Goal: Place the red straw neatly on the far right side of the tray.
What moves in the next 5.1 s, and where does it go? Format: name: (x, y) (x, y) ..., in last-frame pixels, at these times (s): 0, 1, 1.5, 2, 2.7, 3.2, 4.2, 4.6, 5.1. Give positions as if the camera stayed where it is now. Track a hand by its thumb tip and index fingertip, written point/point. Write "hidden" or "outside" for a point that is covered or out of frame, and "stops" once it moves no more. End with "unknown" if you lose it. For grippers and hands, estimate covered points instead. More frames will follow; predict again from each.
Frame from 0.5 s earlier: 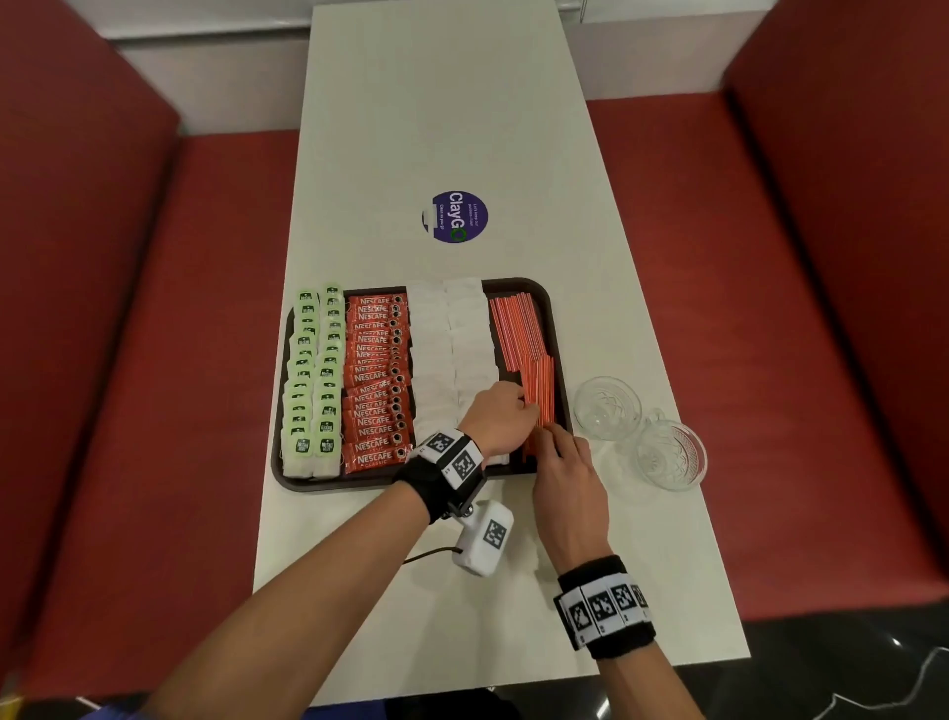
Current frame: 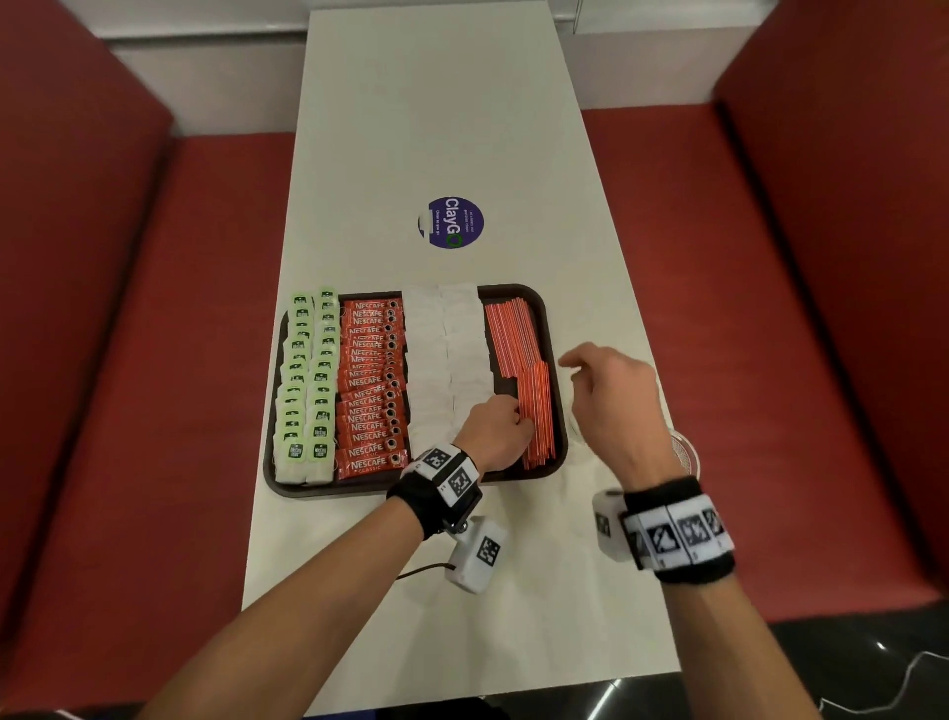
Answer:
dark brown tray of sachets: (414, 387) (414, 387) (414, 387) (414, 387) (414, 387) (414, 387) (398, 309) (396, 280) (389, 275)
bunch of red straws: (537, 413) (537, 412) (537, 410) (537, 410) (537, 410) (534, 417) (514, 347) (503, 309) (495, 300)
bunch of red straws: (513, 336) (513, 330) (513, 330) (511, 333) (511, 334) (514, 335) (502, 266) (490, 240) (483, 235)
left hand: (527, 422)/(527, 437) (528, 379)/(514, 359) (527, 397)/(514, 381) (532, 408)/(520, 395) (531, 409)/(525, 405) (361, 366)/(366, 357) (259, 308)/(256, 302) (261, 279)/(266, 272) (254, 324)/(255, 304)
right hand: (592, 373)/(567, 362) (527, 322)/(492, 320) (537, 321)/(535, 332) (532, 349)/(525, 359) (531, 335)/(500, 351) (563, 291)/(550, 300) (535, 264)/(537, 269) (517, 233)/(527, 234) (517, 287)/(527, 286)

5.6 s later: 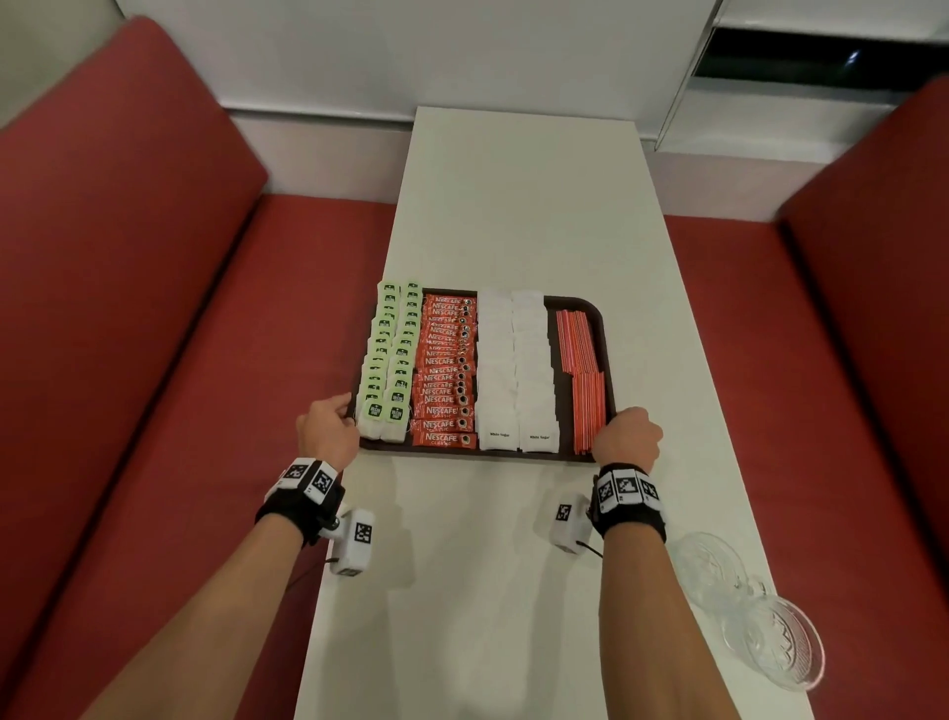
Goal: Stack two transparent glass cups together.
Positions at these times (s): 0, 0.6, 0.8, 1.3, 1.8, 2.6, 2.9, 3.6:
transparent glass cup: (707, 569) (707, 569) (707, 569) (707, 569) (705, 525) (682, 417) (673, 415) (670, 392)
transparent glass cup: (776, 640) (776, 640) (776, 640) (786, 653) (819, 555) (682, 343) (673, 342) (668, 338)
left hand: (341, 425)/(346, 396) (416, 616)/(440, 611) outside (715, 665)/(686, 536) (715, 573)/(700, 491) (709, 457)/(662, 374) (686, 451)/(634, 377) (693, 420)/(629, 363)
right hand: (614, 441)/(625, 430) (844, 627)/(834, 607) outside (747, 684)/(828, 610) (786, 597)/(818, 526) (688, 380)/(680, 317) (671, 374)/(685, 313) (669, 373)/(674, 318)

